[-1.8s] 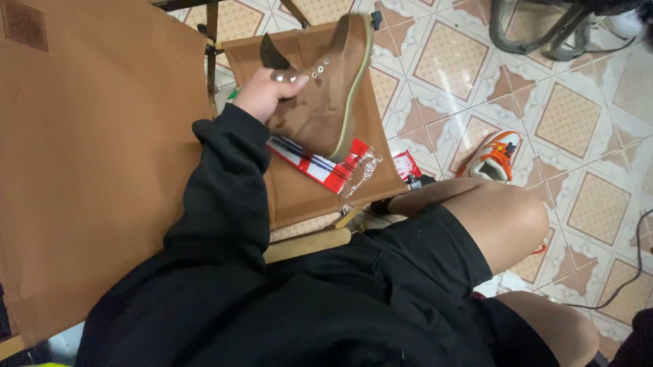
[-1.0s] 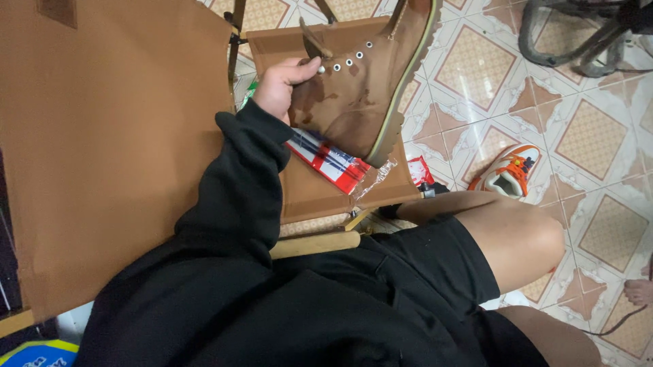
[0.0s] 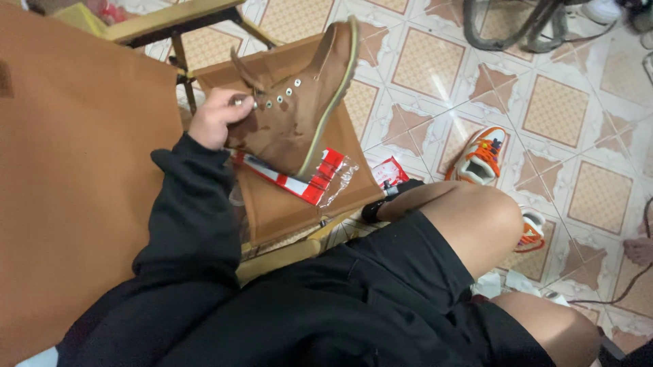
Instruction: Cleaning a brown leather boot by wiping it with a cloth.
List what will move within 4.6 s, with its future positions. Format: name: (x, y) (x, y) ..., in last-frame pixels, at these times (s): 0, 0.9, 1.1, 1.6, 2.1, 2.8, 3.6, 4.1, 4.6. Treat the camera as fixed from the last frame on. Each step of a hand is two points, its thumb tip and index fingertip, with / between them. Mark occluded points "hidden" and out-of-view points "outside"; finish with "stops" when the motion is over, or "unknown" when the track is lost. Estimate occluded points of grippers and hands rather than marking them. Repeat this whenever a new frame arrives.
brown leather boot: (291, 114) (571, 339) (567, 359) outside outside (551, 363) (569, 363) (520, 348) (539, 365)
left hand: (249, 104)/(251, 103) (479, 315)/(501, 218) (503, 331)/(522, 238) (556, 339)/(565, 276) (559, 348)/(571, 301) (536, 275)/(542, 252) (516, 365)/(542, 329) (512, 301)/(491, 316) outside/(529, 350)
right hand: (541, 170)/(540, 149) outside/(645, 353) outside outside outside outside outside outside outside

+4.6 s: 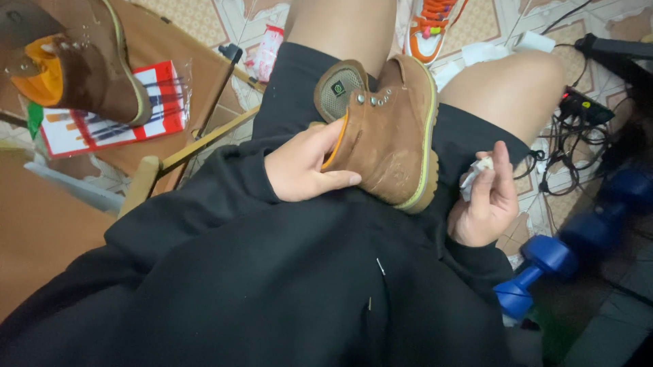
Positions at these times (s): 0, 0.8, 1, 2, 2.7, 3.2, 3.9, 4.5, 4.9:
brown leather boot: (386, 138) (405, 137) (393, 129) (400, 116) (412, 141) (457, 154) (460, 169) (494, 170) (444, 166)
crumpled white cloth: (475, 176) (455, 144) (437, 156) (390, 182) (496, 144) (546, 204) (507, 193) (572, 193) (510, 149)
left hand: (359, 174)/(375, 131) (401, 187)/(420, 153) (403, 179)/(421, 146) (396, 179)/(413, 153) (367, 181)/(407, 141) (467, 210)/(481, 181) (464, 189)/(497, 166) (512, 200)/(500, 159) (459, 164)/(468, 135)
right hand: (482, 170)/(502, 147) (438, 131)/(455, 125) (418, 143)/(425, 139) (410, 171)/(401, 155) (516, 143)/(513, 133) (536, 191)/(536, 185) (491, 167)/(506, 171) (564, 169)/(569, 169) (497, 129)/(507, 128)

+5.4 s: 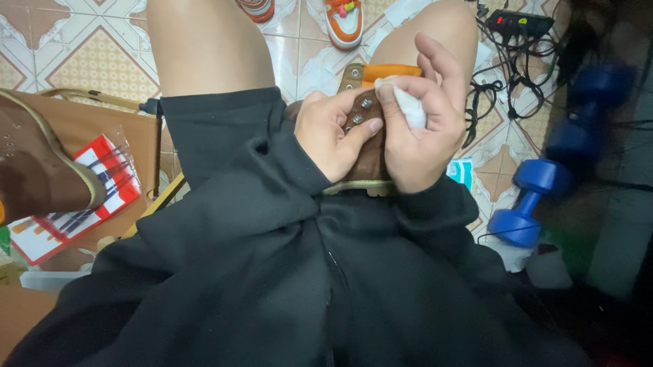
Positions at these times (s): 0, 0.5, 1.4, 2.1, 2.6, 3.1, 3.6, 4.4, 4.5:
crumpled white cloth: (405, 103) (429, 98) (416, 108) (431, 104) (428, 99) (426, 98) (415, 105) (393, 120) (422, 105)
left hand: (377, 125)/(383, 92) (374, 128)/(378, 94) (374, 130)/(380, 99) (373, 127)/(376, 94) (372, 129)/(375, 99) stops
right hand: (389, 84)/(396, 81) (407, 80)/(413, 79) (401, 88)/(409, 86) (405, 87)/(412, 87) (405, 89)/(413, 86) (406, 82)/(413, 80) (398, 89)/(405, 88) (383, 104)/(393, 97) (392, 99)/(400, 94)

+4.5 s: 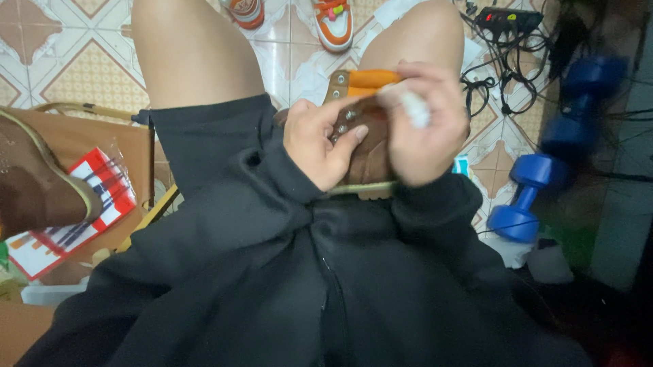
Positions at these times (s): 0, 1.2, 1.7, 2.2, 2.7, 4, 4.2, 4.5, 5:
brown leather boot: (359, 138) (370, 148) (360, 152) (354, 151) (345, 134) (354, 122) (353, 119) (355, 122) (353, 124)
crumpled white cloth: (410, 105) (480, 104) (426, 108) (387, 114) (486, 130) (433, 150) (407, 164) (406, 166) (423, 158)
left hand: (361, 138)/(367, 106) (361, 101)/(374, 105) (353, 100)/(361, 105) (350, 98)/(358, 101) (323, 75)/(338, 88) (331, 180)/(311, 77) (335, 179)/(315, 77) (336, 171)/(318, 81) (335, 162)/(318, 85)
right hand: (380, 101)/(388, 96) (469, 87)/(473, 83) (403, 101)/(424, 78) (372, 106)/(389, 90) (482, 121)/(497, 108) (402, 141)/(405, 140) (387, 152)/(392, 149) (391, 154)/(393, 148) (406, 145)/(407, 142)

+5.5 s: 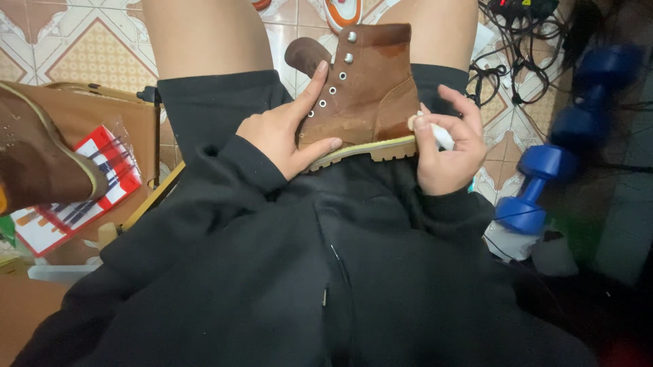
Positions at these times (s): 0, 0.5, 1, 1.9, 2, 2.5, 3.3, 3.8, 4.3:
brown leather boot: (357, 100) (356, 98) (346, 95) (324, 108) (316, 112) (272, 101) (284, 89) (282, 87) (301, 92)
crumpled white cloth: (436, 133) (420, 139) (398, 149) (396, 145) (383, 145) (329, 154) (349, 166) (342, 176) (377, 161)
left hand: (335, 144)/(320, 61) (334, 146)/(318, 60) (327, 142)/(306, 54) (283, 188)/(259, 129) (282, 194)/(253, 136) (291, 167)/(234, 153) (264, 209)/(251, 119) (301, 224)/(278, 133) (305, 157)/(232, 126)
right hand: (406, 124)/(405, 123) (399, 131)/(403, 125) (388, 133)/(393, 131) (377, 127)/(384, 127) (361, 130)/(369, 130) (308, 147)/(306, 145) (326, 153)/(330, 147) (316, 178)/(322, 175) (364, 144)/(372, 119)

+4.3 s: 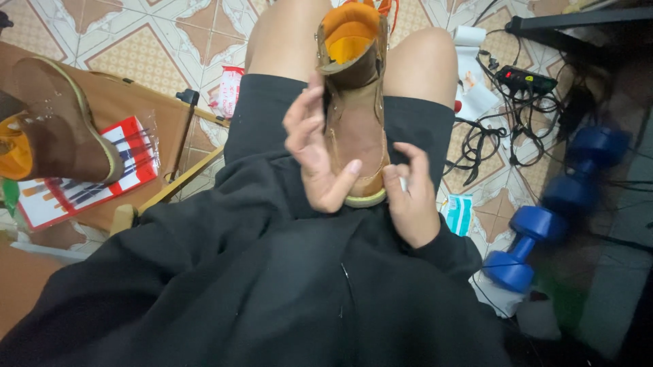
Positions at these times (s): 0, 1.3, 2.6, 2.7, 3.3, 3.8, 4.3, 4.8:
brown leather boot: (355, 107) (378, 119) (389, 117) (390, 117) (395, 119) stops
crumpled white cloth: (402, 183) (487, 152) (434, 113) (419, 120) (411, 140) (455, 145) (461, 128) (468, 170)
left hand: (351, 161)/(307, 117) (365, 142)/(356, 117) (367, 137)/(358, 107) (365, 140)/(353, 112) (371, 146)/(359, 112) (371, 148)/(371, 98) (372, 149)/(368, 103) (375, 142)/(365, 106)
right hand: (394, 166)/(404, 146) (492, 148)/(511, 124) (437, 133)/(436, 117) (425, 138)/(425, 123) (425, 157)/(416, 144) (459, 170)/(455, 151) (467, 145)/(468, 134) (464, 182)/(469, 174)

